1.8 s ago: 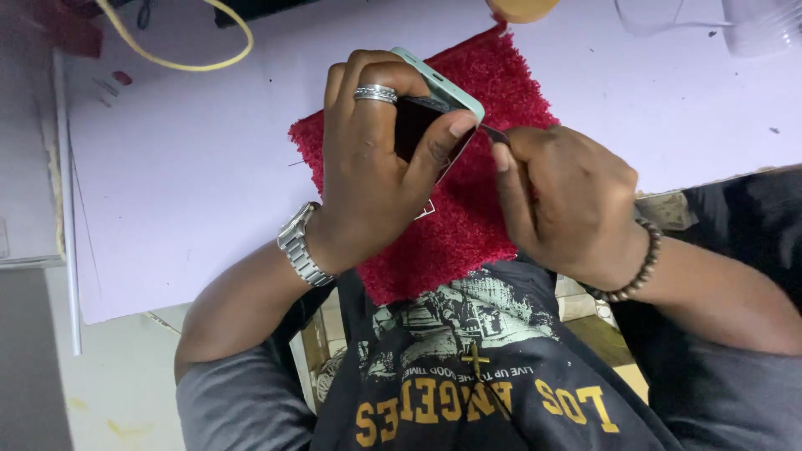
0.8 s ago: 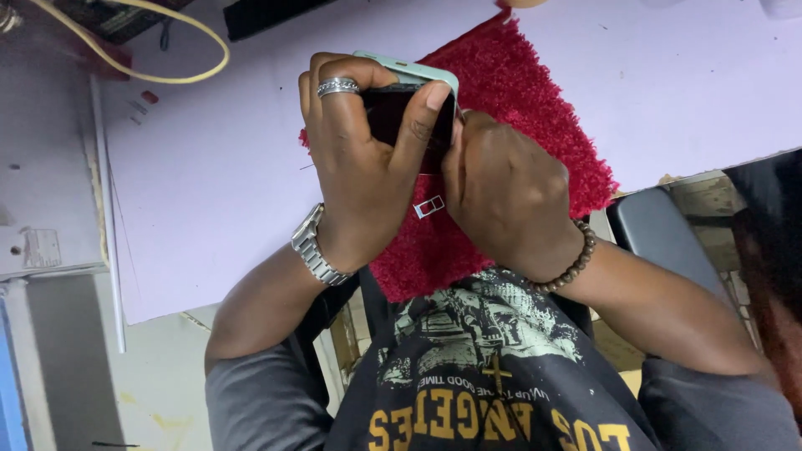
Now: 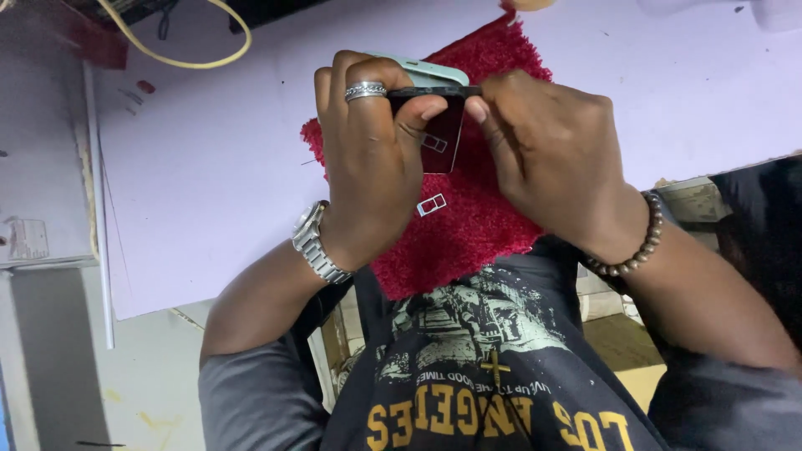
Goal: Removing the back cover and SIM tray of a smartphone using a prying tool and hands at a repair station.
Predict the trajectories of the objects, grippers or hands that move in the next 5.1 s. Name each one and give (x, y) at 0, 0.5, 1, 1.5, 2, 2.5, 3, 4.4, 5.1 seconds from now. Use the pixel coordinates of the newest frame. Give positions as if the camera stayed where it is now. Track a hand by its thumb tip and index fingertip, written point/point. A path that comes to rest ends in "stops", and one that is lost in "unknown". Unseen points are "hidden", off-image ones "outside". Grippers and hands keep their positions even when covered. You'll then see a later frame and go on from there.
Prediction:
black smartphone body: (434, 130) (439, 134) (442, 134) (435, 133) (437, 132) (444, 134) (412, 127) (407, 124) (408, 131)
flat metal prying blade: (471, 91) (474, 99) (472, 113) (464, 117) (465, 113) (475, 106) (466, 124) stops
red shaggy mat: (459, 157) (459, 157) (459, 157) (459, 157) (459, 157) (459, 157) (459, 157) (459, 157) (433, 193)
left hand: (431, 96)/(405, 90) (431, 104)/(404, 93) (432, 101)/(406, 94) (420, 96)/(397, 95) (422, 103)/(398, 99) (437, 109)/(410, 102) (456, 92)/(394, 97) (452, 86)/(391, 91) (446, 90)/(398, 97)
right hand: (474, 105)/(481, 115) (476, 110)/(487, 144) (471, 135)/(476, 137) (463, 136)/(468, 143) (459, 131)/(468, 142) (476, 120)/(486, 137) (471, 147)/(466, 147) (465, 143)/(465, 156) (446, 162)/(446, 185)

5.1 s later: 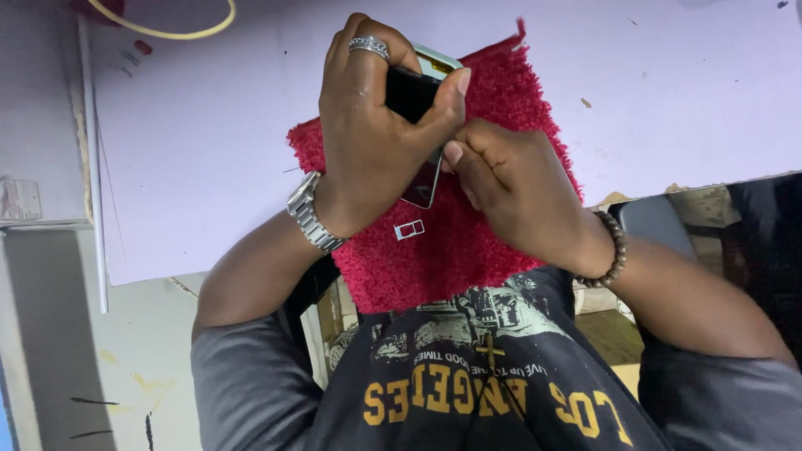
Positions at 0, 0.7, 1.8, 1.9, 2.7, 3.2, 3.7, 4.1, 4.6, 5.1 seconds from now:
mint green phone back cover: (434, 63) (407, 97) (527, 111) (520, 110) (522, 83) (522, 63) (507, 66) (478, 97) (470, 110) (440, 114)
black smartphone body: (414, 115) (390, 105) (532, 152) (528, 148) (525, 120) (540, 87) (532, 78) (499, 100) (507, 101) (513, 100)
red shaggy mat: (436, 182) (450, 167) (448, 158) stops
left hand: (458, 73)/(405, 77) (334, 37)/(310, 60) (477, 217)/(452, 223) (481, 227)/(431, 235) (495, 167)/(526, 29) (509, 120)/(514, 24) (517, 102)/(494, 6) (490, 61)/outside (481, 65)/outside (386, 39)/outside
right hand: (452, 151)/(450, 174) (474, 138)/(497, 90) (489, 192)/(489, 122) (493, 188)/(490, 121) (452, 180)/(527, 46) (466, 143)/(530, 42) (477, 138)/(513, 39) (468, 170)/(507, 59) (464, 168)/(490, 75) (468, 173)/(487, 97)

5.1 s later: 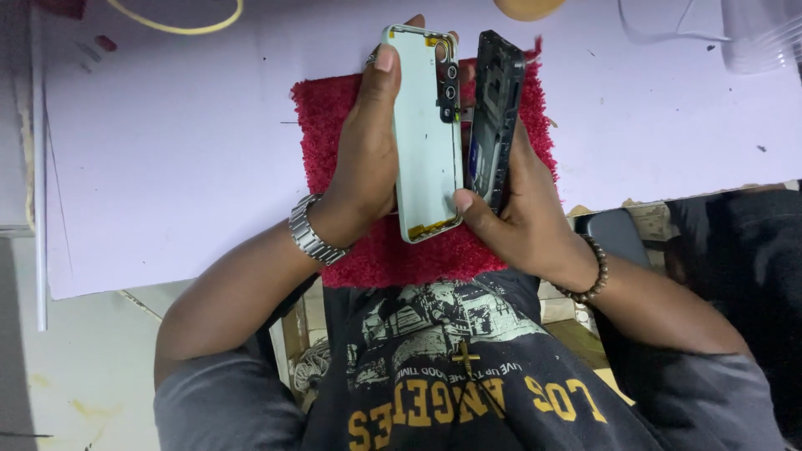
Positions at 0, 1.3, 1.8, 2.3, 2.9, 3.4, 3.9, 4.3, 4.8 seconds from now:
mint green phone back cover: (427, 133) (380, 172) (392, 178) (412, 192) (495, 256) (577, 390) (508, 300) hidden hidden
black smartphone body: (495, 123) (489, 137) (519, 135) (558, 148) (675, 199) outside (773, 232) outside outside
left hand: (382, 60)/(422, 18) (314, 115)/(390, 93) (314, 109)/(418, 89) (297, 135)/(367, 83) (369, 347)/(337, 124) outside/(238, 73) outside/(259, 66) unknown
right hand: (452, 189)/(471, 119) (520, 167)/(457, 125) (604, 123)/(473, 119) (670, 135)/(520, 93) outside/(667, 105) outside/(779, 19) outside unknown

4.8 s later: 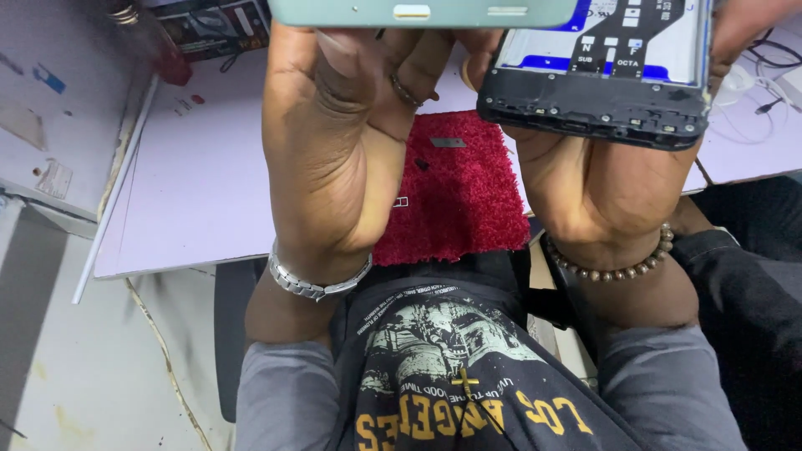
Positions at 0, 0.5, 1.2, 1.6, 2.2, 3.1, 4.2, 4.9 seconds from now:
mint green phone back cover: (424, 10) (441, 77) (441, 137) (438, 164) (416, 152) (416, 165) (402, 175) (431, 160)
black smartphone body: (601, 53) (595, 79) (550, 117) (526, 127) (517, 137) (464, 145) (455, 158) (430, 180)
left hand: (344, 41)/outside (403, 146)/(361, 0) (444, 188)/(401, 102) (435, 221)/(413, 138) (447, 219)/(406, 156) (434, 222)/(388, 154) (404, 132)/(395, 145) (407, 134)/(400, 145)
right hand: (713, 45)/outside (740, 65)/outside (614, 110)/(494, 98) (574, 111)/(486, 124) (563, 123)/(484, 114) (465, 131)/(444, 128) (458, 192)/(445, 127) (423, 216)/(418, 156)

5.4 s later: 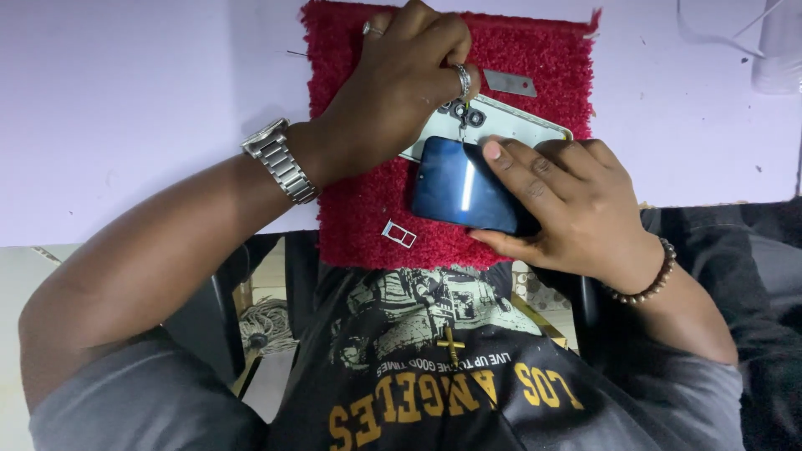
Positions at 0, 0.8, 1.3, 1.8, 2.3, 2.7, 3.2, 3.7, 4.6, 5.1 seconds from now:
mint green phone back cover: (486, 128) (490, 129) (489, 130) (484, 129) (486, 128) (481, 127) (491, 126) (490, 123) (471, 137) (435, 139)
black smartphone body: (486, 188) (486, 191) (486, 191) (486, 190) (485, 190) (484, 190) (480, 183) (482, 185) (578, 150) (614, 92)
left hand: (473, 81)/(446, 94) (465, 101)/(453, 102) (465, 99)/(451, 99) (446, 80)/(463, 100) (466, 100)/(456, 97) (450, 90)/(456, 96) (477, 99)/(462, 96) (465, 91)/(465, 92) (443, 61)/(436, 85) (430, 56)/(417, 73)
right hand: (464, 237)/(489, 146) (468, 236)/(494, 150) (468, 238)/(497, 150) (467, 237)/(498, 147) (469, 239)/(500, 149) (468, 238)/(501, 149) (466, 228)/(510, 133) (462, 226)/(523, 128) (562, 219)/(671, 63) (704, 104)/(586, 49)

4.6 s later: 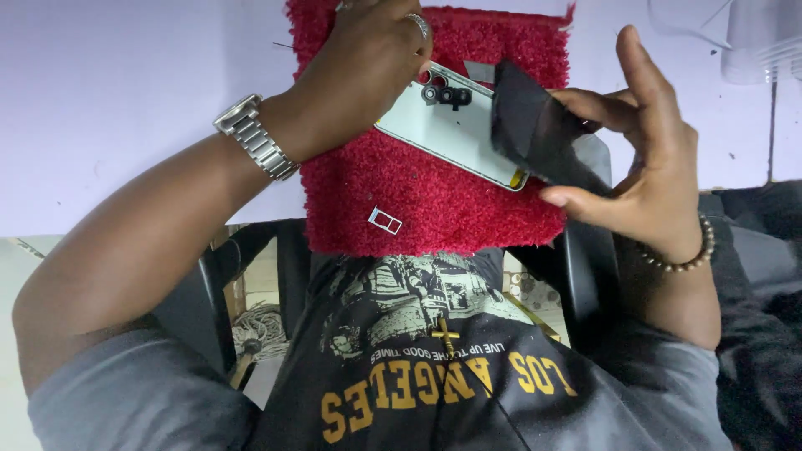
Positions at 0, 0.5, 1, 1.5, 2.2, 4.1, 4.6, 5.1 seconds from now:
mint green phone back cover: (451, 128) (416, 130) (257, 78) (218, 93) (244, 70) stops
black smartphone body: (549, 133) (580, 76) (516, 100) (457, 120) (468, 121) stops
left hand: (420, 52)/(414, 75) (407, 47)/(396, 64) outside/(217, 9) (195, 1)/(201, 10) (365, 187)/(269, 156) (394, 155)/(380, 144) (396, 153)/(385, 147) (394, 147)/(414, 124)
right hand: (536, 199)/(626, 42) (657, 79)/(553, 36) (551, 113)/(595, 56) (485, 124)/(479, 65) (722, 110)/(640, 35) unknown

